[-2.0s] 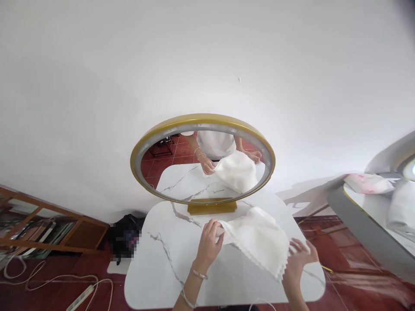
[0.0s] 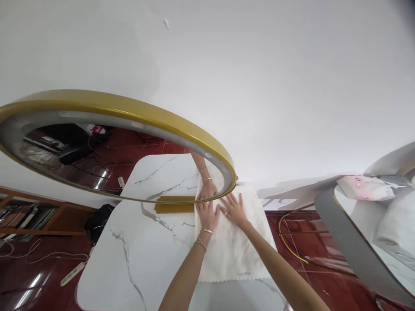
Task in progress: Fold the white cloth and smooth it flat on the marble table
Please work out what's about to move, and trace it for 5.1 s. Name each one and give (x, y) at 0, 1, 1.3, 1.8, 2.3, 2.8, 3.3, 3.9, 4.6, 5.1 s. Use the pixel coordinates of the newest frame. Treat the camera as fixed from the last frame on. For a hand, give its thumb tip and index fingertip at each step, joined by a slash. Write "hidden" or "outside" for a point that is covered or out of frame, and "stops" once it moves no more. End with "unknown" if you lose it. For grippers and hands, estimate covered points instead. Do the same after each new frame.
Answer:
white cloth with scalloped edges: (230, 238) (242, 281) (240, 272) (238, 251) (214, 260) (168, 259) (170, 256) (159, 261) (139, 244) (136, 238)
left hand: (218, 205)/(213, 196) (230, 262)/(232, 245) (237, 290)/(232, 265) (225, 231)/(221, 215) (203, 246)/(198, 229) (161, 243)/(158, 227) (172, 275)/(171, 251) (163, 286)/(161, 258) (143, 218)/(142, 206) (132, 218)/(131, 207)
right hand: (222, 207)/(219, 197) (248, 273)/(249, 254) (246, 260)/(246, 243) (243, 233)/(243, 218) (220, 246)/(220, 231) (175, 236)/(177, 221) (180, 235)/(187, 219) (167, 232)/(168, 216) (146, 220)/(150, 207) (137, 216)/(140, 203)

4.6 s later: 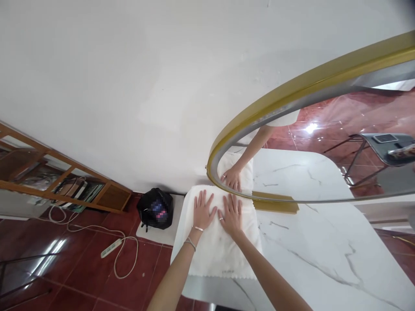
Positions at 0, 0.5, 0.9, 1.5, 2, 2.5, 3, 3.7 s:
white cloth with scalloped edges: (219, 233) (212, 226) (218, 267) (275, 272) (295, 282) (382, 210) (375, 178) outside
left hand: (215, 207)/(214, 195) (203, 205)/(200, 193) (198, 245)/(194, 230) (256, 234)/(254, 220) (256, 230)/(259, 229) outside outside (373, 80)/(353, 80)
right hand: (221, 210)/(224, 197) (208, 203)/(209, 191) (208, 246)/(205, 229) (270, 240)/(270, 224) (315, 246)/(306, 243) outside/(399, 227) outside/(408, 177) outside

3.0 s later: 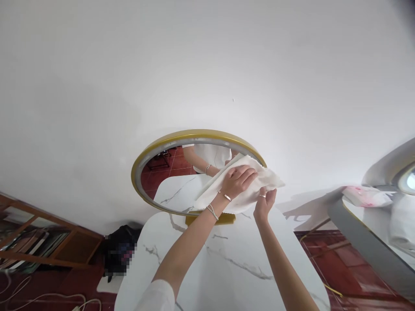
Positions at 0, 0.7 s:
white cloth with scalloped edges: (241, 187) (203, 162)
left hand: (250, 176)/(258, 175) (168, 151)/(171, 148)
right hand: (263, 186)/(266, 182) (190, 145)/(193, 132)

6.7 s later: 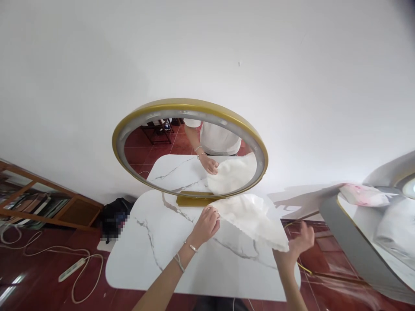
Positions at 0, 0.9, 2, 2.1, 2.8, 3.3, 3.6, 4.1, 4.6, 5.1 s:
white cloth with scalloped edges: (252, 219) (255, 296) (241, 238) (241, 236) (257, 238) (256, 269) (255, 249) (254, 255) (221, 242) (167, 243)
left hand: (217, 219)/(221, 222) (214, 223)/(210, 213) (230, 209)/(224, 197) (230, 207)/(225, 196) (255, 215)/(252, 202) (258, 299)/(255, 267) (258, 259)/(253, 234) (253, 272)/(250, 248) (216, 258)/(215, 234) (160, 259)/(162, 241)
right hand: (261, 229)/(258, 226) (293, 229)/(290, 225) (236, 214)/(231, 203) (236, 212)/(230, 201) (258, 213)/(258, 201) (264, 265)/(265, 247) (260, 232)/(260, 218) (258, 237)/(259, 223) (221, 217)/(224, 204) (168, 220)/(167, 208)

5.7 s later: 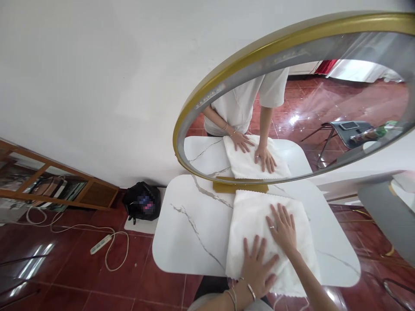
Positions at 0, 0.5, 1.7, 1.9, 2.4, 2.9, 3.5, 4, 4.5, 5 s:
white cloth with scalloped edges: (270, 240) (256, 236) (200, 210) (195, 206) (194, 249) (198, 230) (207, 238) (251, 238) (278, 242) (308, 215)
left hand: (278, 280)/(281, 257) (255, 279)/(259, 255) (196, 187)/(191, 176) (187, 184)/(181, 175) (178, 233)/(168, 222) (187, 206)/(180, 197) (188, 222)/(183, 212) (232, 220)/(227, 209) (244, 212)/(245, 208) (281, 192)/(280, 189)
right hand: (269, 218)/(272, 205) (257, 254)/(263, 236) (200, 188)/(203, 179) (191, 183)/(194, 174) (185, 263)/(182, 238) (191, 230)/(189, 212) (198, 236)/(194, 221) (246, 229)/(245, 215) (297, 219)/(294, 213) (342, 199)/(332, 199)

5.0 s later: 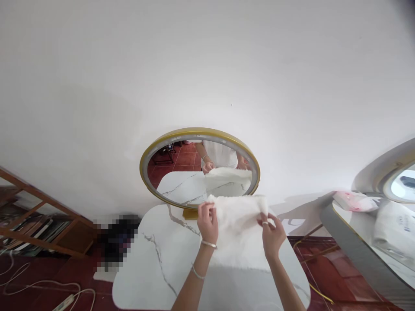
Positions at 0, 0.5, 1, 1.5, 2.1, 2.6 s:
white cloth with scalloped edges: (239, 229) (236, 173) (235, 170) (195, 155) (185, 194) (200, 210)
left hand: (213, 209)/(215, 207) (237, 166)/(244, 156) (246, 151)/(249, 146) (166, 145)/(162, 136) (165, 204)/(167, 207) (175, 214)/(175, 218)
right hand: (264, 214)/(265, 216) (252, 176)/(267, 171) (257, 165)/(255, 173) (198, 139)/(197, 129) (161, 189)/(157, 195) (202, 190)/(199, 197)

